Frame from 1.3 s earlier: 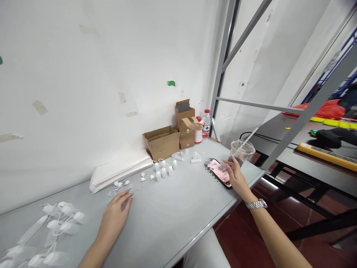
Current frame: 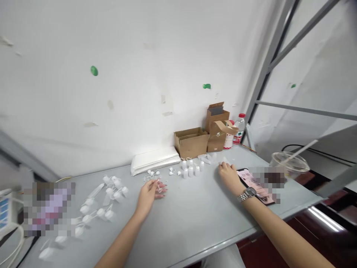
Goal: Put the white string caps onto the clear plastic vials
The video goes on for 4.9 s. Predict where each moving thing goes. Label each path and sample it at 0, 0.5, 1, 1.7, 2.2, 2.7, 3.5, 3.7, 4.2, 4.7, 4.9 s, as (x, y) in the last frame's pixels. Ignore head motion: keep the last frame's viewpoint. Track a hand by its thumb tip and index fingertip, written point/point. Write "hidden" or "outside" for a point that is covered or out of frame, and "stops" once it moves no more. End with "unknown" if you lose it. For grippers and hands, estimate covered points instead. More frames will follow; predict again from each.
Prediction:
clear plastic vial: (220, 164) (199, 181) (161, 187) (162, 182) (161, 185) (160, 189) (162, 188) stops
white cap string: (160, 189) (156, 188) (152, 184) (154, 182) (157, 180) (158, 175) (159, 184) (160, 180) stops
left hand: (159, 180)/(161, 183) (159, 181)/(160, 181) (151, 178)/(153, 181) (155, 176)/(160, 177) (157, 177)/(160, 175) (159, 179)/(164, 179) (160, 179)/(164, 178) (159, 177)/(166, 176) (160, 180)/(165, 178) stops
right hand: (223, 171)/(220, 171) (198, 177)/(196, 174) (163, 186)/(166, 185) (164, 185)/(165, 183) (159, 189)/(164, 189) (161, 190)/(158, 194) (164, 187)/(163, 193) (166, 185)/(164, 194) (165, 186)/(164, 193) (163, 187)/(165, 188) (164, 187)/(166, 193)

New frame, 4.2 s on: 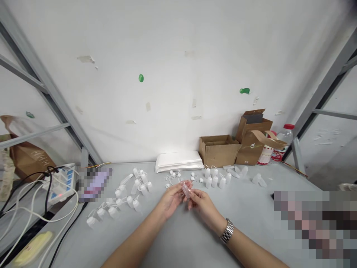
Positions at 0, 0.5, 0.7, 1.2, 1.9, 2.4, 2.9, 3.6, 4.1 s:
right hand: (188, 190)/(187, 197) (187, 191)/(187, 192) (188, 191)/(188, 197) (187, 192)/(186, 199) (191, 188)/(186, 195) (186, 193)/(183, 202) (186, 192)/(184, 201) (187, 192)/(188, 204) (187, 191)/(186, 203)

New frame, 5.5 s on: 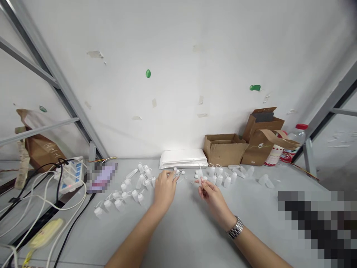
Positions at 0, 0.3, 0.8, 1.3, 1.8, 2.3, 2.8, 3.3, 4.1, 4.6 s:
clear plastic vial: (201, 183) (200, 184) (196, 182) (189, 187) (191, 189) (191, 190) (190, 186) stops
white cap string: (201, 171) (198, 171) (193, 170) (182, 176) (181, 180) (182, 181) (187, 179) stops
white plastic cap: (172, 180) (172, 178) (172, 175) (183, 179) (187, 182) (187, 183) (187, 181) stops
left hand: (179, 177)/(179, 172) (172, 183)/(172, 182) (173, 177)/(176, 173) (183, 178)/(184, 176) (186, 181)/(184, 179) (188, 182)/(185, 182) (187, 180)/(186, 179) stops
right hand: (201, 180)/(195, 185) (200, 180)/(194, 185) (196, 184)/(191, 185) (190, 192)/(187, 194) (189, 192)/(189, 194) (191, 194)/(192, 195) (194, 188)/(192, 189) (196, 185)/(193, 191) (195, 184)/(190, 193) (193, 187)/(191, 186)

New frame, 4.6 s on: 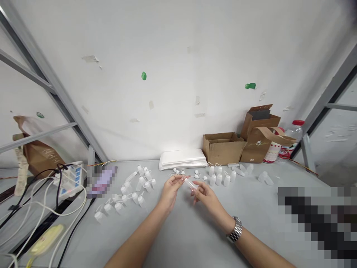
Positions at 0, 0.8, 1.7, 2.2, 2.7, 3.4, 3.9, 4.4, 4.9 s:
clear plastic vial: (192, 185) (194, 182) (197, 180) (192, 187) (192, 187) (191, 189) (231, 192) (238, 190) (238, 190)
white cap string: (186, 179) (187, 177) (188, 177) (179, 182) (179, 183) (182, 183) hidden hidden hidden
white plastic cap: (186, 180) (188, 178) (191, 176) (185, 182) (184, 183) (184, 185) (233, 189) (240, 186) (240, 186)
left hand: (185, 179)/(184, 179) (188, 183)/(189, 183) (180, 176)/(181, 172) (178, 174)/(181, 171) (178, 174)/(181, 172) (183, 178)/(186, 177) (182, 174)/(180, 169) (184, 177)/(181, 173) (184, 178)/(184, 173)
right hand: (193, 187)/(191, 186) (199, 182)/(195, 192) (201, 182)/(201, 189) (195, 190)/(195, 194) (194, 191)/(194, 195) (193, 193)/(192, 195) (228, 194)/(230, 197) (244, 195)/(244, 184) (259, 172)/(264, 174)

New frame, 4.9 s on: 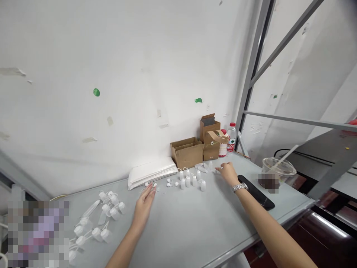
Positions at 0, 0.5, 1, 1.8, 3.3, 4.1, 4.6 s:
clear plastic vial: (217, 170) (179, 181) (160, 201) (159, 210) (161, 199) stops
left hand: (156, 190)/(156, 185) (147, 194)/(146, 191) (152, 197)/(150, 194) (149, 194)/(149, 196) (157, 192)/(158, 192) (156, 193)/(152, 194) (156, 193)/(155, 193)
right hand: (217, 166)/(220, 167) (173, 181)/(173, 180) (162, 204)/(158, 201) (161, 213)/(159, 212) (161, 204)/(162, 204) (161, 203)/(162, 206) (162, 202)/(160, 199)

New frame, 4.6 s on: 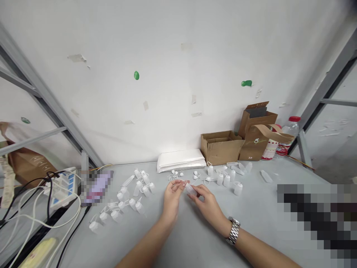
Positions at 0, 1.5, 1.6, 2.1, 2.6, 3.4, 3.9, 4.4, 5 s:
white cap string: (185, 184) (185, 182) (185, 182) (186, 181) (185, 182) (186, 174) (185, 174) (186, 182) (185, 182)
left hand: (185, 183)/(182, 183) (189, 185)/(193, 185) (189, 185)/(193, 185) (185, 181)/(192, 181) (185, 181)/(190, 181) (188, 184)/(193, 181) (185, 181)/(191, 180) (187, 181)/(192, 180) (189, 183)/(194, 181)
right hand: (190, 194)/(187, 190) (189, 194)/(189, 198) (189, 193)/(188, 199) (189, 193)/(191, 194) (191, 192)/(187, 194) (193, 190)/(190, 198) (189, 192)/(188, 196) (193, 191)/(187, 198) (191, 192)/(188, 200)

